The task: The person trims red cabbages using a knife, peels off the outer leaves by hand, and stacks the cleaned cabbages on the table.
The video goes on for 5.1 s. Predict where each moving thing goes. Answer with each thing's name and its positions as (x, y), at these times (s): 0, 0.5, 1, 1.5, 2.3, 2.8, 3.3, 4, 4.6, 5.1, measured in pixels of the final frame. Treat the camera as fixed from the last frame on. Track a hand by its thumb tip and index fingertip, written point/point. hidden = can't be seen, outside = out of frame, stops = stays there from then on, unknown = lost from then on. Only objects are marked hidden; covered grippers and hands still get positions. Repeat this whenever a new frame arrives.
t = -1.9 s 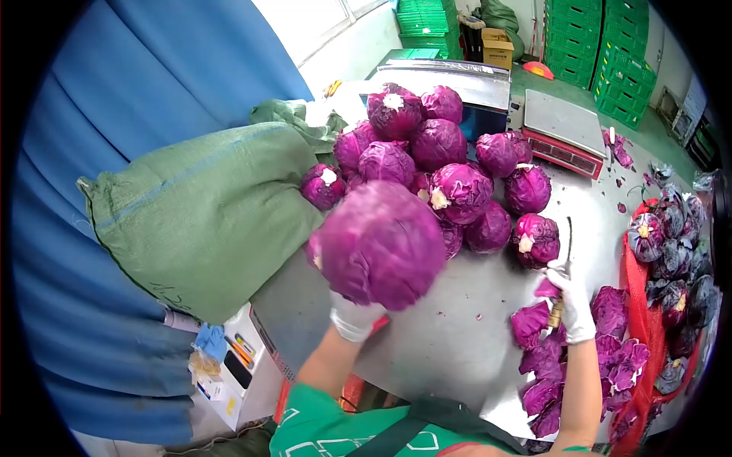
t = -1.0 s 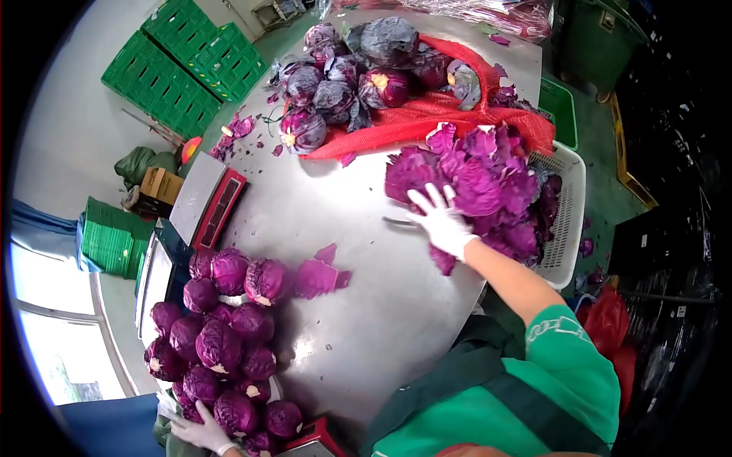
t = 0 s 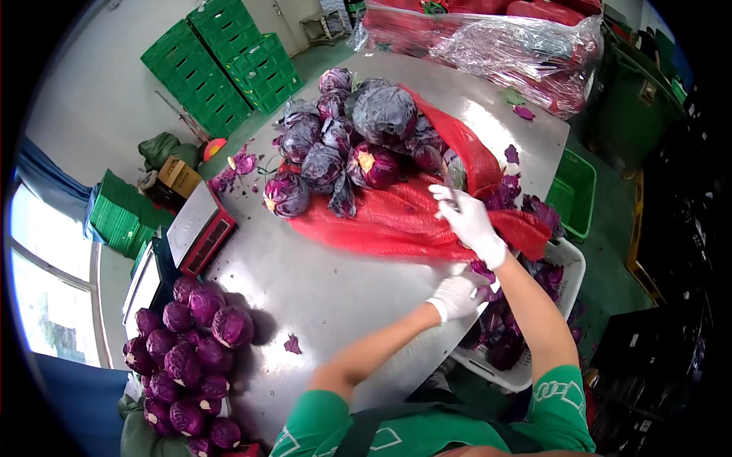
red cabbage: (383, 114) (385, 113) (382, 238) (358, 351) (398, 341) (390, 345) (390, 344) (378, 335) (384, 326) (381, 335)
knife with wooden handle: (451, 190) (424, 105) (420, 208) (406, 346) hidden hidden (418, 353) (414, 331) hidden hidden
bunch of dark outer cabbage leaves: hidden hidden hidden hidden hidden hidden hidden (372, 284) (474, 267) (499, 334)
left hand: (484, 292)/(484, 283) (360, 92)/(363, 110) (351, 224)/(358, 200) (329, 342)/(332, 321) (409, 353)/(399, 310) (392, 359)/(377, 316) (396, 357)/(374, 313) (376, 334)/(359, 301) (376, 313)/(369, 288) (376, 333)/(352, 311)
right hand: (441, 200)/(433, 186) (413, 103)/(409, 103) (424, 233)/(421, 217) (395, 359)/(390, 347) (438, 324)/(449, 315) (444, 354)/(449, 330) (419, 366)/(426, 362) (414, 351)/(412, 335) (466, 305)/(477, 285) (418, 349)/(425, 326)

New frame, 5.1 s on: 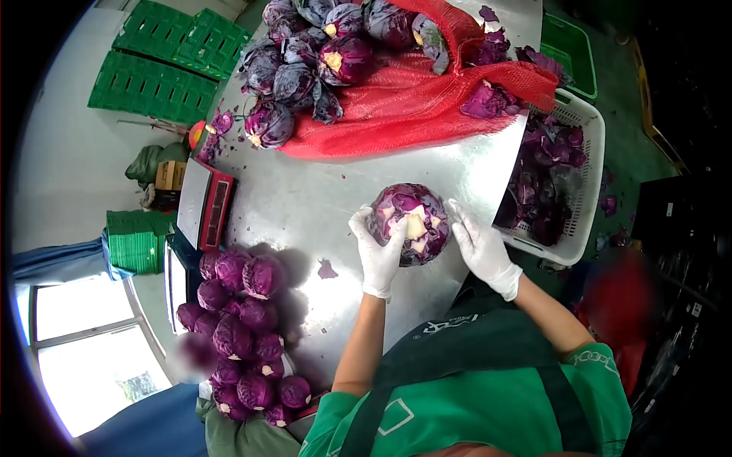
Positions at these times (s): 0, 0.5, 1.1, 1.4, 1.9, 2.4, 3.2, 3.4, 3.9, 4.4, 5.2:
red cabbage: (408, 224) (409, 226) (394, 240) (392, 238) (399, 236) (392, 239) (385, 240) (386, 239) (386, 238) (390, 241) (388, 254)
knife with wooden handle: hidden (457, 162) (417, 225) (411, 228) (425, 180) (423, 164) (416, 163) (414, 163) (410, 179) (405, 198) (401, 227)
left hand: (402, 222)/(369, 207) (403, 233)/(374, 210) (384, 231)/(363, 208) (383, 228)/(365, 208) (382, 229)/(364, 212) (383, 235)/(374, 210) (380, 238)/(353, 221) (380, 239)/(352, 220) (384, 232)/(356, 213) (383, 234)/(359, 209) (389, 247)/(350, 231)
right hand: (453, 226)/(453, 197) (465, 169)/(463, 167) (433, 242)/(434, 208) (423, 246)/(424, 210) (437, 196)/(436, 183) (425, 172)/(433, 158) (420, 183)/(420, 174) (424, 169)/(426, 161) (411, 225)/(406, 203) (401, 219)/(410, 187) (415, 245)/(412, 217)

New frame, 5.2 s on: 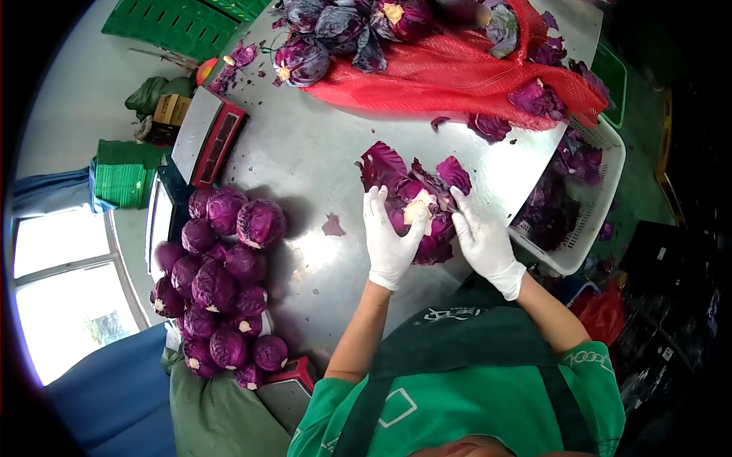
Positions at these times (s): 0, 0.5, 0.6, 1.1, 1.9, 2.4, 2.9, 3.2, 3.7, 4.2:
red cabbage: (420, 221) (425, 223) (420, 222) (417, 220) (416, 227) (417, 223) (420, 215) (437, 228) (413, 225) (420, 219)
knife with wooden handle: (440, 194) (434, 199) (433, 200) (427, 205) (428, 213) (429, 218) (430, 196) (462, 151) (437, 205) hidden
left hand: (421, 213)/(382, 187) (430, 231)/(387, 200) (431, 247)/(397, 195) (443, 252)/(402, 190) (420, 262)/(376, 198) (442, 251)/(390, 197) (442, 232)/(389, 190) (457, 249)/(408, 200) (439, 250)/(374, 205) (442, 242)/(375, 203)
right hand: (452, 217)/(454, 187) (459, 163)/(452, 150) (441, 170)/(431, 155) (431, 224)/(431, 192) (457, 182)/(459, 168) (448, 232)/(442, 199) (446, 209)/(437, 187) (469, 156)/(462, 141) (449, 224)/(453, 186) (456, 206)/(456, 182)

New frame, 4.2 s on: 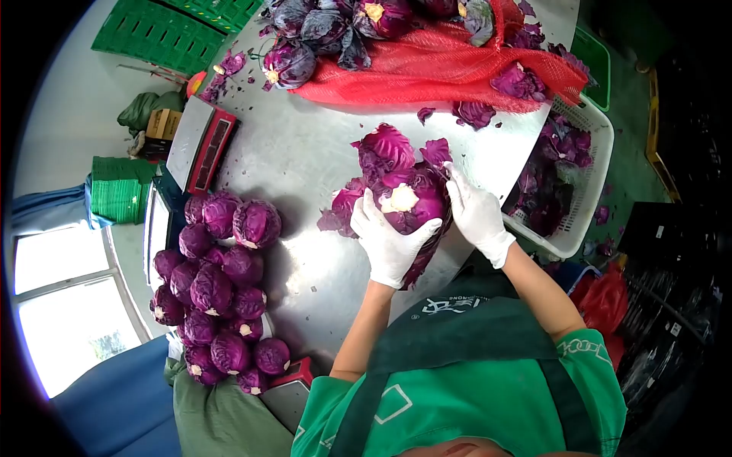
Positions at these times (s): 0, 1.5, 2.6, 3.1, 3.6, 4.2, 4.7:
red cabbage: (411, 202) (419, 180) (404, 203) (404, 219) (399, 225) (385, 216) (434, 185)
knife with wooden handle: hidden hidden (411, 148) (413, 134) (425, 149) (443, 171) (473, 154)
left hand: (435, 224)/(366, 190) (433, 175)/(398, 148) (410, 222)/(370, 168) (409, 243)/(375, 188) (416, 254)/(375, 201) (387, 226)/(353, 189) (438, 180)/(402, 158)
right hand: (446, 187)/(444, 164) (452, 177)/(454, 155) (413, 167)/(418, 142) (430, 152)/(424, 139) (424, 162)/(431, 158) (438, 205)/(433, 180) (466, 170)/(470, 149)

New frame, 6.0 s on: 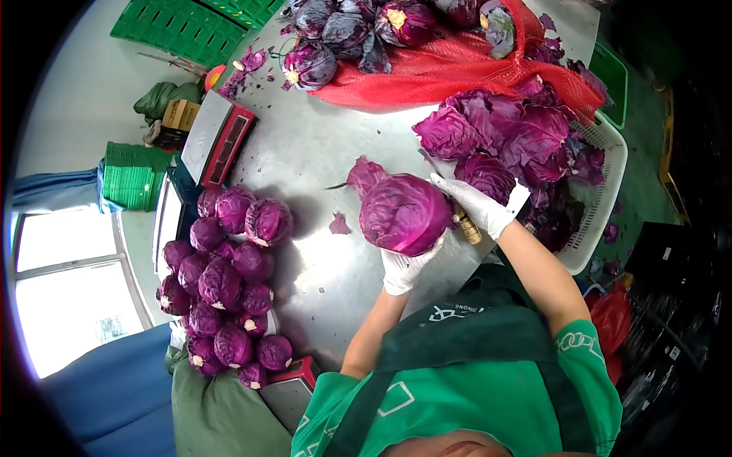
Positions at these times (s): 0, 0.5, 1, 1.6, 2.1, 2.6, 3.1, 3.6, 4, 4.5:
red cabbage: (404, 214) (406, 264) (397, 221) (333, 234) (294, 303) (287, 314) (282, 317) stops
red cabbage: (309, 65) (309, 65) (309, 65) (309, 65) (309, 65) (309, 65) (309, 65) (311, 65) (333, 99) (431, 148)
knife with wooden handle: (455, 210) (447, 178) (447, 191) (388, 204) (358, 221) (377, 169) (588, 171) (446, 88) (366, 77) (464, 124)
left hand: (390, 223)/(412, 209) (430, 260)/(427, 231) (385, 234)/(402, 204) (288, 266)/(288, 253) (276, 313)/(250, 322) (289, 302)/(250, 304) (355, 135)/(329, 111) (290, 50)/(290, 56) (318, 104)/(302, 110) (446, 167)/(407, 129)
right hand: (430, 175)/(431, 196) (420, 181)/(420, 187) (429, 185)/(419, 197) (369, 209)/(374, 215) (353, 233)/(346, 232) (360, 167)/(362, 144) (594, 138)/(601, 127) (428, 89)/(420, 87) (338, 79)/(345, 76) (449, 126)/(453, 118)

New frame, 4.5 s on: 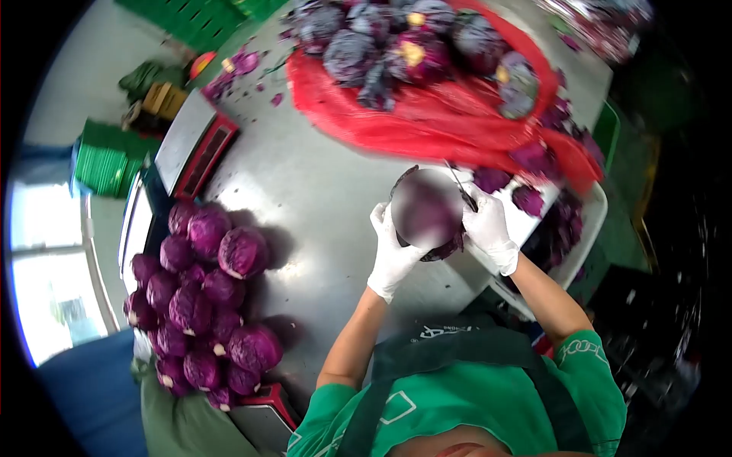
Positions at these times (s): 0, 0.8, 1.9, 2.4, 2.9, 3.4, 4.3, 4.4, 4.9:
red cabbage: (427, 213) (443, 269) (438, 269) (433, 268) (430, 270) (410, 276) (424, 275) (413, 274) (411, 272)
knife with wooden handle: (465, 195) (541, 242) (459, 261) (529, 254) (450, 262) (459, 207) (465, 211) (490, 237) (432, 260)
bunch of dark outer cabbage leaves: hidden (471, 214) (471, 214) (533, 187) stops
left hand: (441, 240)/(406, 192) (448, 287)/(422, 241) (441, 284)/(419, 236) (436, 271)/(416, 237) (436, 274)/(418, 236) (402, 290)/(376, 253) (422, 280)/(409, 249) (409, 282)/(395, 254) (409, 280)/(400, 244)
right hand: (451, 196)/(455, 185) (530, 210)/(540, 182) (464, 274)/(465, 272) (529, 226)/(519, 222) (461, 280)/(462, 254) (463, 221)/(456, 213) (468, 218)/(467, 209) (484, 200)/(483, 190) (429, 280)/(440, 248)

